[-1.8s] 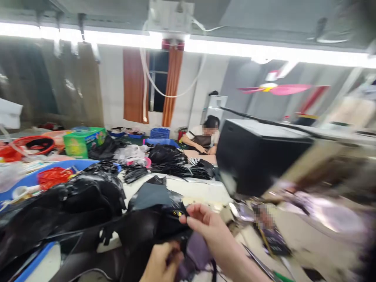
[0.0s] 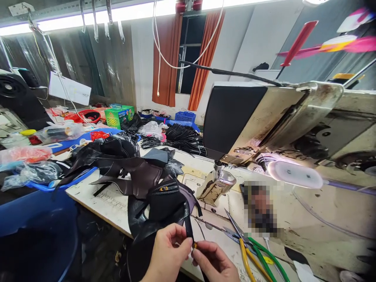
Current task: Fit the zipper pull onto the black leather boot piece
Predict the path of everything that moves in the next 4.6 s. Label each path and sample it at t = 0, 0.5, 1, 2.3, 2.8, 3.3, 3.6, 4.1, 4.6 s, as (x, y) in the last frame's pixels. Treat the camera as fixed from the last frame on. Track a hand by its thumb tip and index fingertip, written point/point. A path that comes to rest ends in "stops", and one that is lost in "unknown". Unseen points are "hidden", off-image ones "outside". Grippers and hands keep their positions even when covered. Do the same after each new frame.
gold zipper pull with black tab: hidden hidden (194, 247) (198, 209) (202, 235) (208, 277) (207, 232) (204, 232) (200, 232)
black leather boot piece: (170, 211) (173, 211) (173, 212) (172, 209) (174, 213) (177, 216) (178, 213) (180, 206) (181, 207)
left hand: (192, 240)/(188, 242) (198, 246)/(195, 250) (197, 244)/(194, 250) (187, 208)/(184, 205) (192, 215)/(188, 213) (203, 233)/(198, 230) (204, 235)/(201, 231) (203, 228)/(200, 228) (205, 226)/(200, 227)

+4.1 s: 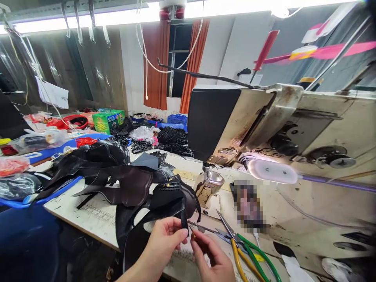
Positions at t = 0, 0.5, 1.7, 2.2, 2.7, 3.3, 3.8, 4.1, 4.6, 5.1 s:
gold zipper pull with black tab: (193, 236) (189, 236) (190, 232) (190, 229) (175, 212) (178, 223) (179, 222) (179, 225) (177, 222) (177, 225)
left hand: (191, 232)/(189, 232) (193, 230)/(189, 231) (195, 231)/(191, 239) (194, 231)/(192, 236) (178, 213)/(173, 216) (180, 221)/(174, 226) (182, 221)/(175, 227) (182, 223)/(174, 229) (179, 220)/(173, 229) (181, 226)/(177, 229)
right hand: (191, 241)/(190, 233) (192, 240)/(186, 229) (191, 233)/(191, 233) (192, 230)/(190, 229) (195, 197)/(188, 197) (181, 214)/(183, 214) (183, 217)/(186, 213) (185, 227)/(181, 229) (180, 225)/(180, 231) (177, 218)/(180, 227)

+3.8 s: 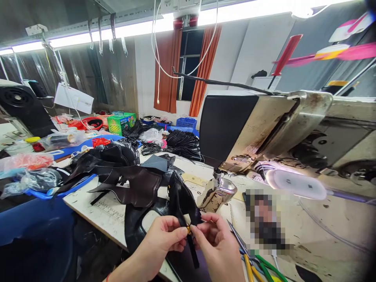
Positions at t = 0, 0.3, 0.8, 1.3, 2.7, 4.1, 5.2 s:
black leather boot piece: (185, 218) (185, 220) (184, 220) (183, 221) (183, 222) (184, 226) (183, 227)
left hand: (193, 229)/(185, 234) (192, 231)/(184, 236) (190, 228)/(183, 236) (192, 234)/(187, 237) (195, 239)/(188, 240) (194, 241)/(184, 244) (192, 248)/(182, 249)
right hand: (194, 225)/(196, 220) (195, 236)/(191, 237) (191, 233)/(190, 239) (188, 225)/(190, 234) (188, 235)/(193, 232) (195, 238)/(193, 235) (191, 243)/(194, 243)

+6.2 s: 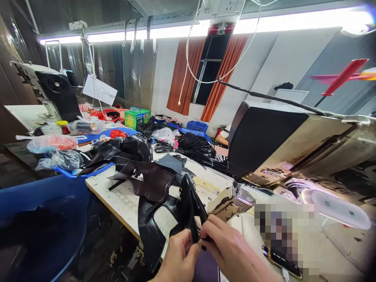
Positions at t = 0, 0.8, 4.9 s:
gold zipper pull with black tab: (200, 236) (199, 213) outside
black leather boot piece: (193, 222) (195, 230) outside
left hand: (207, 243)/(201, 250) (209, 256)/(206, 260) outside/(147, 267)
right hand: (206, 236)/(203, 242) (206, 216)/(204, 221) outside/(179, 281)

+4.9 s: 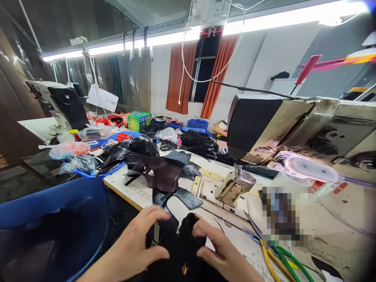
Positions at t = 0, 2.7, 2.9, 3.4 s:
gold zipper pull with black tab: (185, 269) (213, 252) (211, 249) (215, 245)
black leather boot piece: (179, 252) (205, 269) (200, 272) (203, 276)
right hand: (198, 249)/(198, 243) (218, 264)/(219, 257) (216, 260)/(216, 256) (221, 252)/(220, 248)

